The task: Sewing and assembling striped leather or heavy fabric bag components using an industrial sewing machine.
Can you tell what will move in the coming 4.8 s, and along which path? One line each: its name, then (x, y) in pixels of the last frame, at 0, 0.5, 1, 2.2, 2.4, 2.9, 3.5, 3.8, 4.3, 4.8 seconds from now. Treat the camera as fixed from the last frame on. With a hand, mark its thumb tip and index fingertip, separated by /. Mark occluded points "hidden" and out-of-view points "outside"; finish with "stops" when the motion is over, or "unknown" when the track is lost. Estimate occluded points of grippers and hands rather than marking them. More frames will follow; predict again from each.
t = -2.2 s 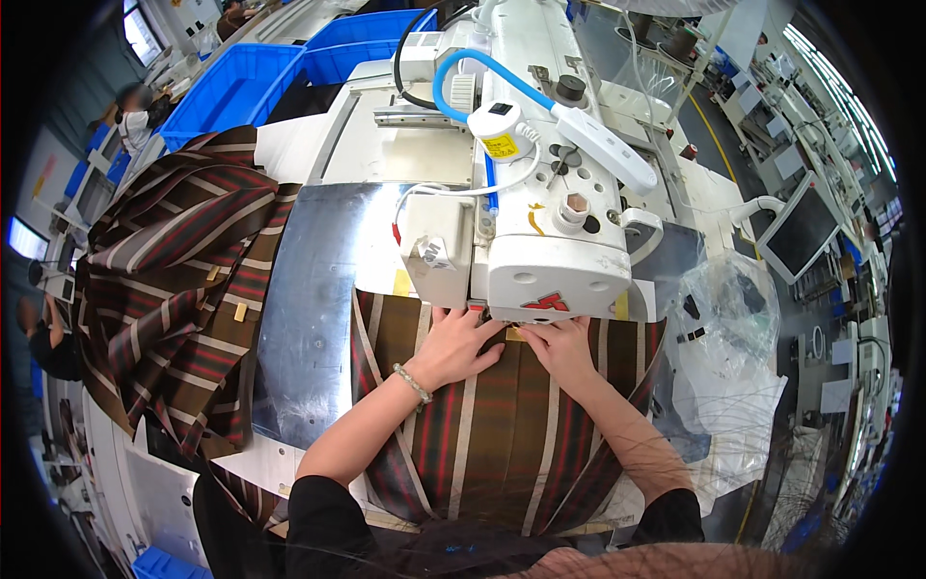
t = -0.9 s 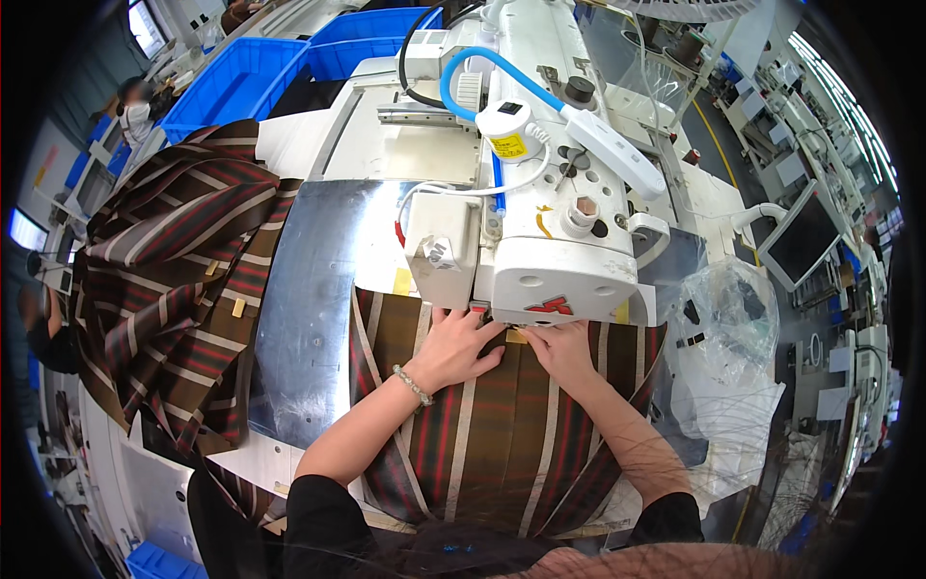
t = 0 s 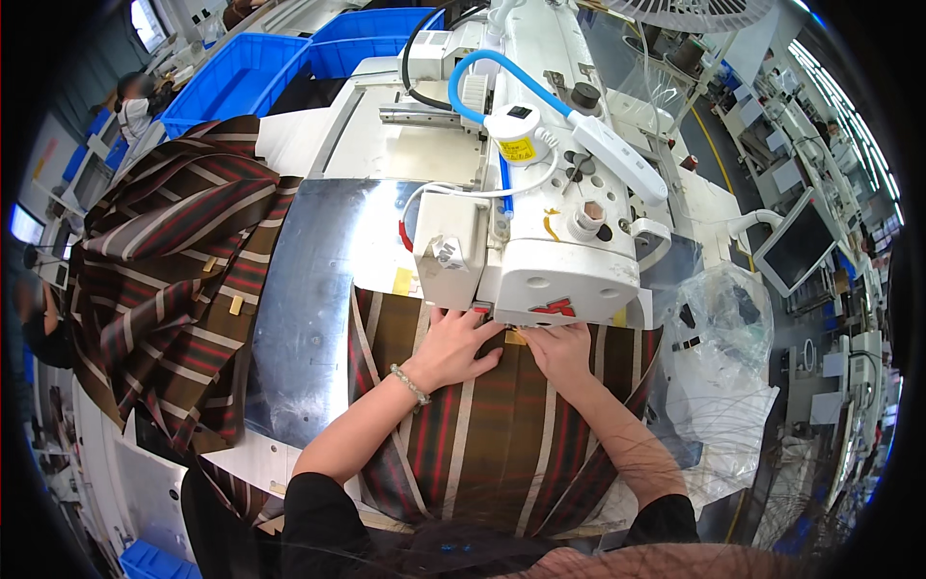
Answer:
brown striped bag panel with tan tab and metal ring: (503, 417) (504, 418) (504, 419) (503, 420) (499, 420) (502, 420) (497, 434) (502, 457) (508, 497) (512, 517)
left hand: (497, 355)/(501, 325) (497, 356)/(502, 325) (497, 355)/(503, 323) (491, 357)/(503, 322) (485, 356)/(496, 327) (476, 346)/(456, 299) (482, 351)/(464, 328) (520, 385)/(510, 352) (532, 449)/(526, 417) (542, 458)/(530, 436)
right hand: (524, 335)/(526, 329) (526, 336)/(526, 328) (526, 333)/(525, 326) (523, 332)/(522, 325) (522, 332)/(523, 324) (563, 356)/(557, 347) (577, 338)/(582, 335) (596, 371)/(601, 378) (622, 417)/(631, 425) (635, 451)/(639, 460)

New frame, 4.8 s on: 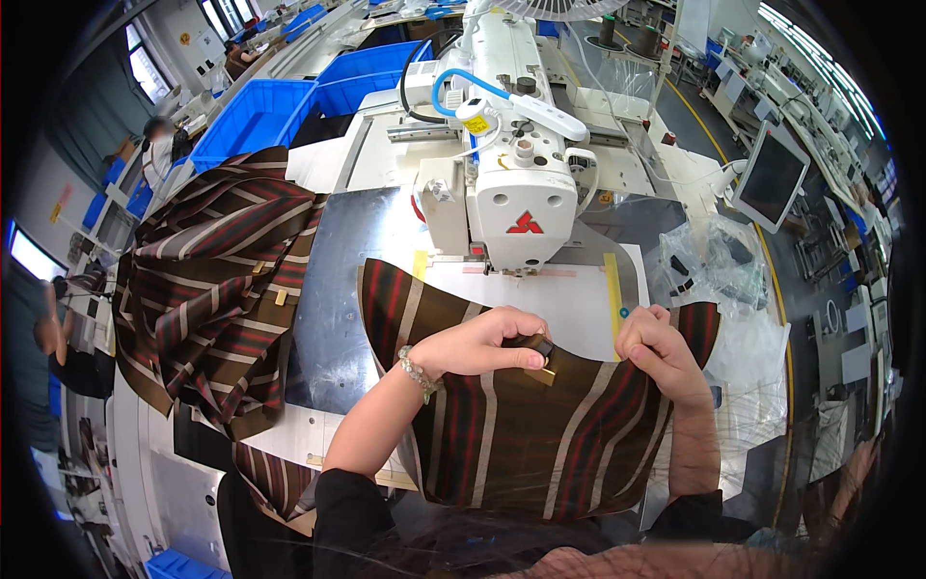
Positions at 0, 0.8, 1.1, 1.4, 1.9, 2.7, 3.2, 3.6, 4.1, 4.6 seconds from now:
brown striped bag panel with tan tab and metal ring: (527, 431) (540, 421) (535, 396) (520, 395) (512, 401) (643, 445) (632, 452) (627, 451) (599, 428) (607, 422)
left hand: (544, 368)/(534, 357) (553, 336)/(556, 338) (530, 301)/(540, 296) (530, 307)/(523, 297) (385, 323)/(384, 309) (600, 317)/(603, 326) (581, 327)/(589, 336) (559, 327)/(566, 337) (538, 344)/(547, 326) (616, 354)/(609, 349)
right hand: (627, 351)/(636, 363) (645, 335)/(651, 340) (642, 393)/(651, 375) (590, 489)/(595, 469) (610, 488)/(617, 487) (653, 541)/(672, 513) (607, 549)/(627, 523) (668, 476)/(678, 465) (642, 360)/(648, 348) (646, 362)/(654, 362)

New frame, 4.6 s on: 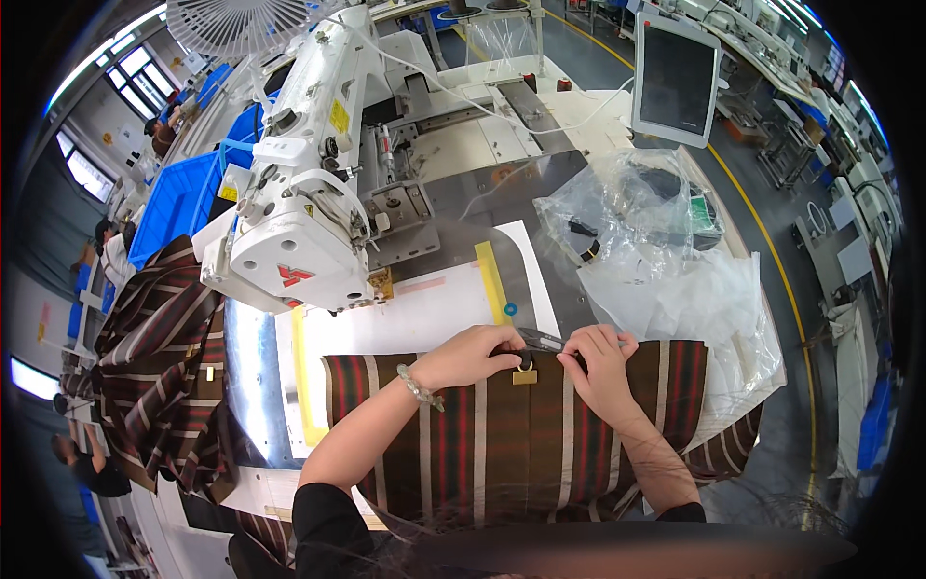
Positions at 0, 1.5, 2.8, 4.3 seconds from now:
brown striped bag panel with tan tab and metal ring: (524, 439) (521, 443) (503, 475) (649, 483)
left hand: (517, 359)/(511, 353) (498, 370)/(500, 359) (480, 383)/(486, 381) (591, 484)/(633, 475)
right hand: (563, 357)/(572, 356) (562, 362)/(571, 362) (518, 404)/(521, 413) (641, 546)/(646, 540)

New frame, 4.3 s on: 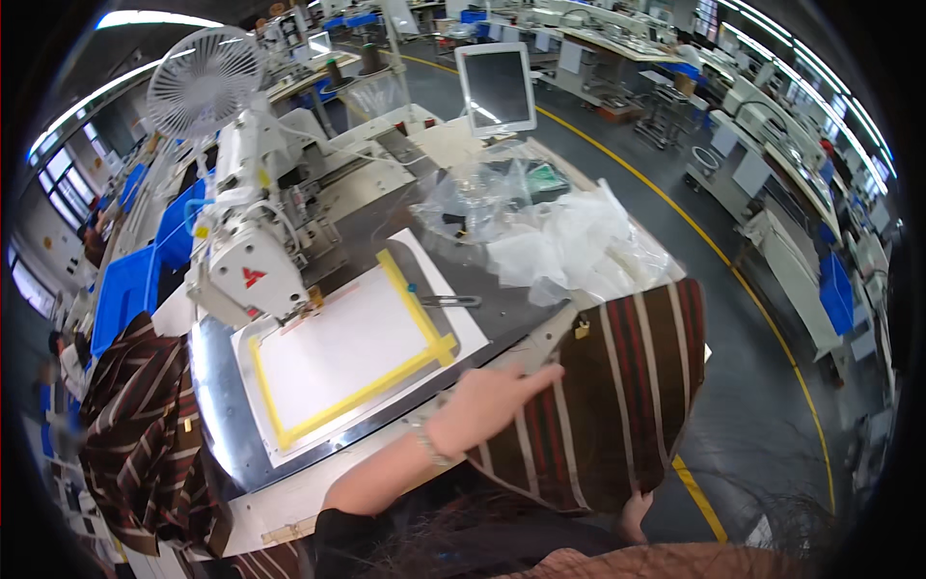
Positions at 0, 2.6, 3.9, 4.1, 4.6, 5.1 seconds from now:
brown striped bag panel with tan tab: (145, 430) (303, 410) (403, 380) (410, 379) (400, 395) (384, 396)
left hand: (522, 395)/(554, 373) (412, 388)/(402, 377) (340, 358)/(325, 330) (323, 351)/(317, 323) (308, 355)/(308, 346) (289, 357)/(307, 337)
right hand: (638, 480)/(641, 474) (430, 356)/(415, 335) (417, 329)/(394, 321) (420, 292)/(396, 280) (406, 293)/(375, 303) (393, 293)/(364, 305)

